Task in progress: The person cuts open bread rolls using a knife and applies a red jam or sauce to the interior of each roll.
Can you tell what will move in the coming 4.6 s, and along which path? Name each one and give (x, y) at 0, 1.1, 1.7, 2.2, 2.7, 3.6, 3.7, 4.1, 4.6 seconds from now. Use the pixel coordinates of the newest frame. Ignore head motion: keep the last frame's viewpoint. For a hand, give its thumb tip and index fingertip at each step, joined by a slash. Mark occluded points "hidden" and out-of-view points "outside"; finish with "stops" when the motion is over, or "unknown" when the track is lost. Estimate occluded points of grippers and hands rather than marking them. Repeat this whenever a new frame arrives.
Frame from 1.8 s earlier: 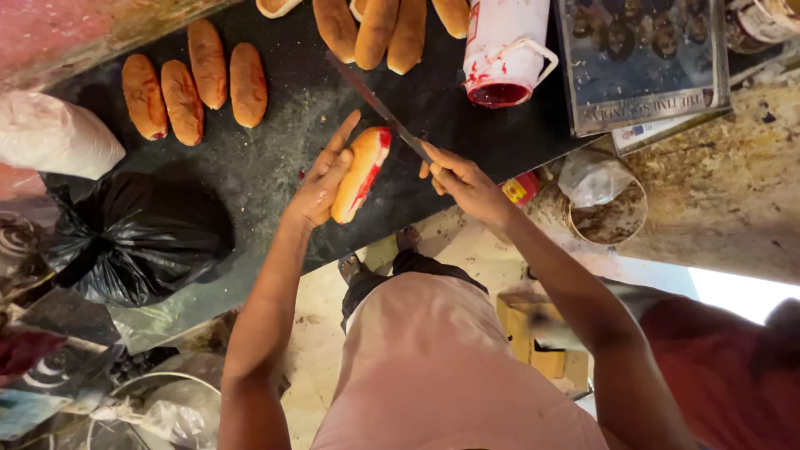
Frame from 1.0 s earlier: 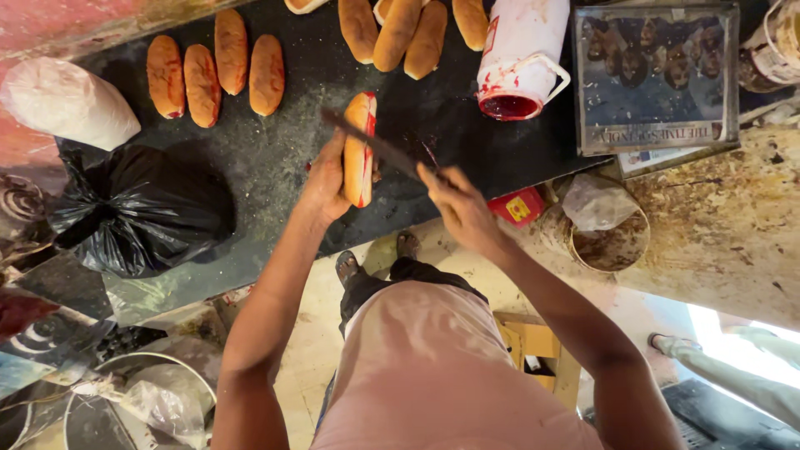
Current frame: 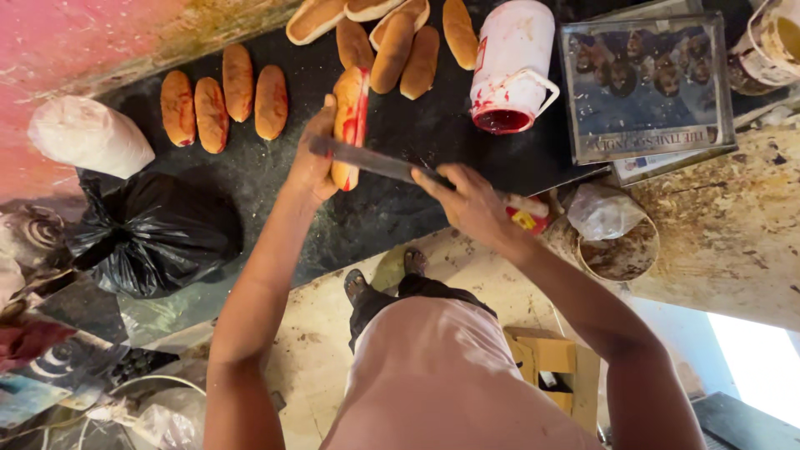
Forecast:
long knife: (419, 175) (439, 151) (413, 144) (406, 133) (413, 190) (434, 213) (422, 224) (434, 192) (384, 227)
bread roll: (350, 127) (354, 136) (353, 149) (340, 160) (274, 139) (248, 153) (255, 160) stops
left hand: (325, 94)/(353, 105) (334, 113)/(352, 114) (335, 117)/(359, 135) (326, 130)/(349, 129) (255, 128)/(270, 123) (288, 172)/(286, 153) (307, 189)/(311, 168) (312, 214)/(312, 199) (290, 176)/(277, 155)
right hand: (440, 191)/(415, 171) (457, 166)/(429, 155) (433, 179)/(422, 154) (432, 168)/(418, 142) (437, 215)/(415, 190) (437, 238)/(442, 214) (428, 242)/(432, 215) (438, 207)/(438, 187) (388, 238)/(382, 212)

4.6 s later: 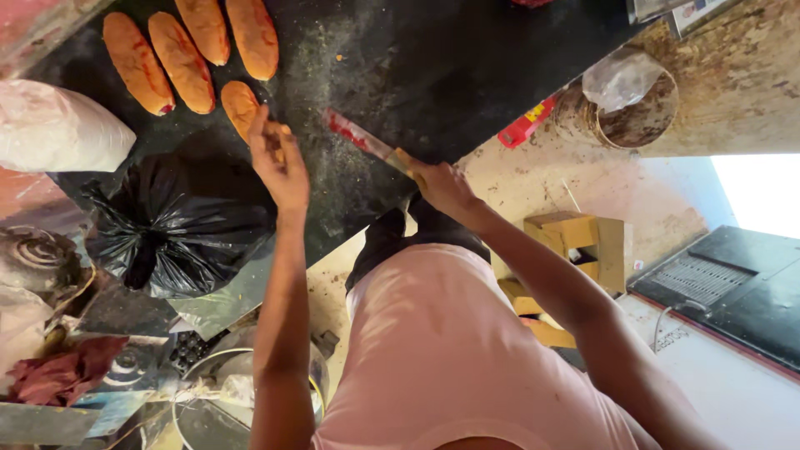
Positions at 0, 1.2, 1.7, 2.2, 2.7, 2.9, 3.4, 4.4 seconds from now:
long knife: (402, 162) (497, 87) (493, 119) (537, 117) (472, 106) (473, 100) (542, 119) (533, 113)
bread roll: hidden outside (356, 89) (401, 106) (447, 107) (453, 110) (411, 101) (415, 107)
left hand: (287, 130)/(264, 109) outside (356, 95)/(332, 70) (396, 104)/(377, 76) (428, 113)/(428, 82) (428, 122)/(427, 87) (412, 105)/(378, 72) (414, 112)/(377, 79)
right hand: (409, 173)/(397, 145) (501, 102)/(483, 70) (518, 149)/(500, 119) (544, 140)/(548, 106) (442, 125)/(449, 67) (451, 121)/(463, 67) (549, 138)/(556, 98) (534, 124)/(539, 94)

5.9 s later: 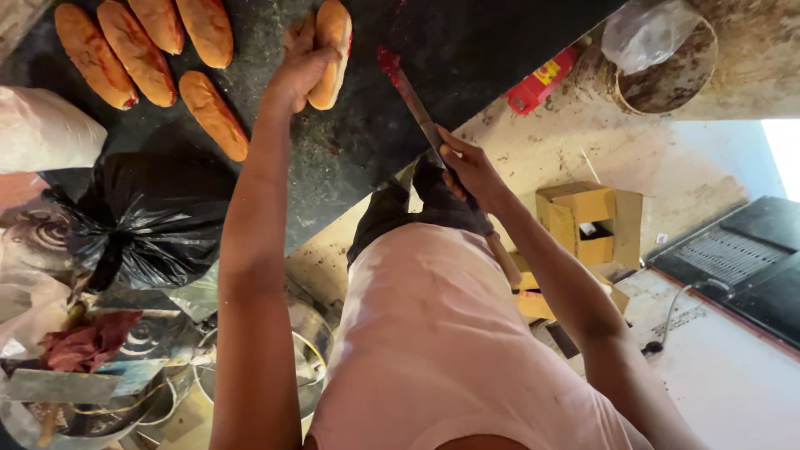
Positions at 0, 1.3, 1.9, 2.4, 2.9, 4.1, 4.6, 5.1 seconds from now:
long knife: (436, 140) (423, 102) (437, 83) (517, 89) (450, 81) (436, 146) (467, 87) (473, 63)
bread roll: (329, 54) (339, 67) (344, 63) (347, 55) (315, 41) (315, 79) (326, 78) (352, 44)
left hand: (337, 55)/(311, 9) (334, 50)/(340, 37) (334, 56)/(332, 22) (351, 63)/(328, 31) (319, 40)/(298, 14) (298, 84)/(310, 56) (311, 84)/(321, 49) (343, 51)/(348, 12)
right hand: (443, 148)/(437, 124) (439, 131)/(420, 108) (443, 104)/(432, 87) (521, 105)/(520, 64) (465, 98)/(454, 71) (450, 164)/(412, 142) (475, 102)/(440, 96) (486, 83)/(461, 60)

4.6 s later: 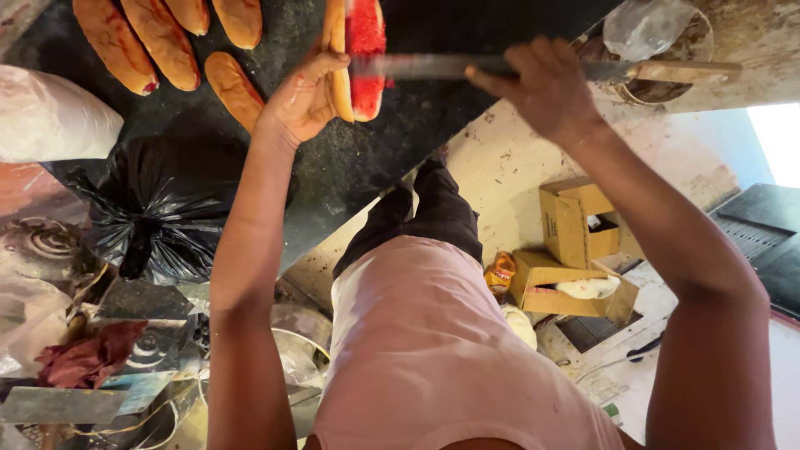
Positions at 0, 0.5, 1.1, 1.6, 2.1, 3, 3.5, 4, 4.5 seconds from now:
long knife: (500, 66) (505, 43) (610, 15) outside (560, 59) (542, 59) outside (565, 95) outside
bread roll: (356, 55) (382, 21) outside (403, 1) (409, 0) outside outside outside outside
left hand: (342, 60)/(351, 26) (374, 27)/outside outside (404, 8)/outside (405, 8)/outside outside (413, 12)/outside outside outside
right hand: (507, 82)/(472, 75) (516, 63)/(493, 40) (621, 38)/outside outside (574, 79)/(567, 48) (542, 78)/(517, 51) outside (562, 111)/(551, 83) (540, 25)/outside

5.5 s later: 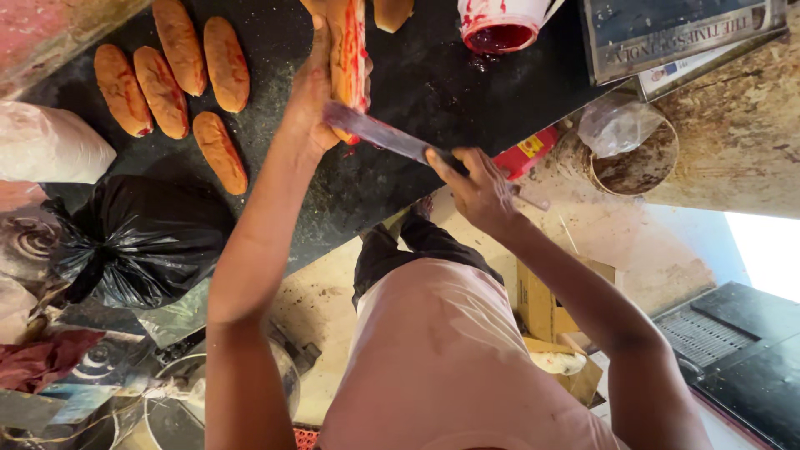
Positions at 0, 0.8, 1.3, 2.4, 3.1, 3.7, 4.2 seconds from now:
long knife: (431, 156) (463, 149) (458, 63) (420, 164) (376, 157) (464, 174) (470, 164)
bread roll: (349, 69) (307, 75) (342, 103) (304, 76) (320, 84) (228, 96) (209, 99)
left hand: (315, 23)/(357, 49) (265, 31)/(312, 42) (321, 57)/(362, 79) (279, 44)/(317, 47) (286, 64)/(328, 69) (208, 73)/(217, 73) (205, 91)/(209, 91)
right hand: (454, 179)/(430, 155) (480, 165)/(456, 152) (469, 86)/(447, 63) (442, 185)/(418, 154) (389, 188)/(378, 157) (468, 197)/(469, 163) (471, 180)/(472, 148)

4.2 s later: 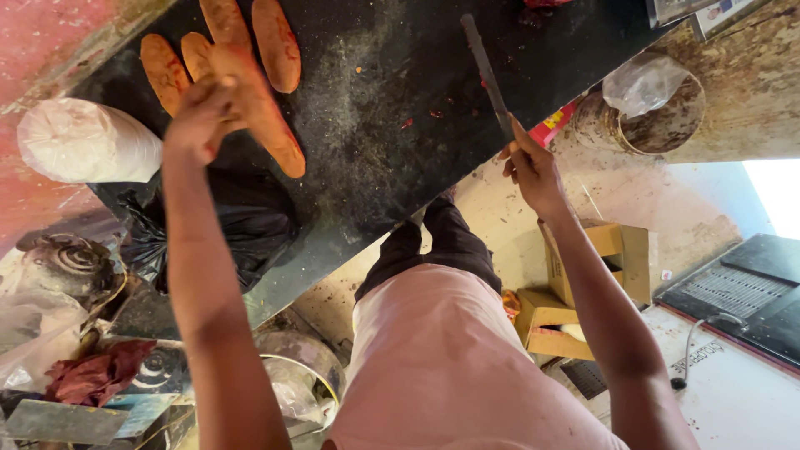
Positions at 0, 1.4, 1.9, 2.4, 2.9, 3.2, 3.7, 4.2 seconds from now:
long knife: (510, 132) (560, 88) (475, 158) (464, 216) (467, 190) (485, 172) (591, 126) (611, 74)
bread roll: (244, 90) (331, 107) stops
bread roll: hidden (382, 2) (338, 127) (342, 154) (393, 132) (409, 106) (416, 67) (442, 53)
left hand: (236, 83)/(238, 83) outside (338, 116)/(335, 110) (340, 143)/(333, 133) (387, 123)/(384, 116) (397, 101)/(393, 87) (413, 60)/(402, 41) (440, 46)/(423, 27)
right hand: (512, 149)/(511, 115) (565, 103)/(569, 70) (482, 170)/(483, 136) (467, 216)/(456, 192) (477, 197)/(467, 164) (493, 204)/(469, 164) (598, 150)/(598, 108) (607, 98)/(619, 53)

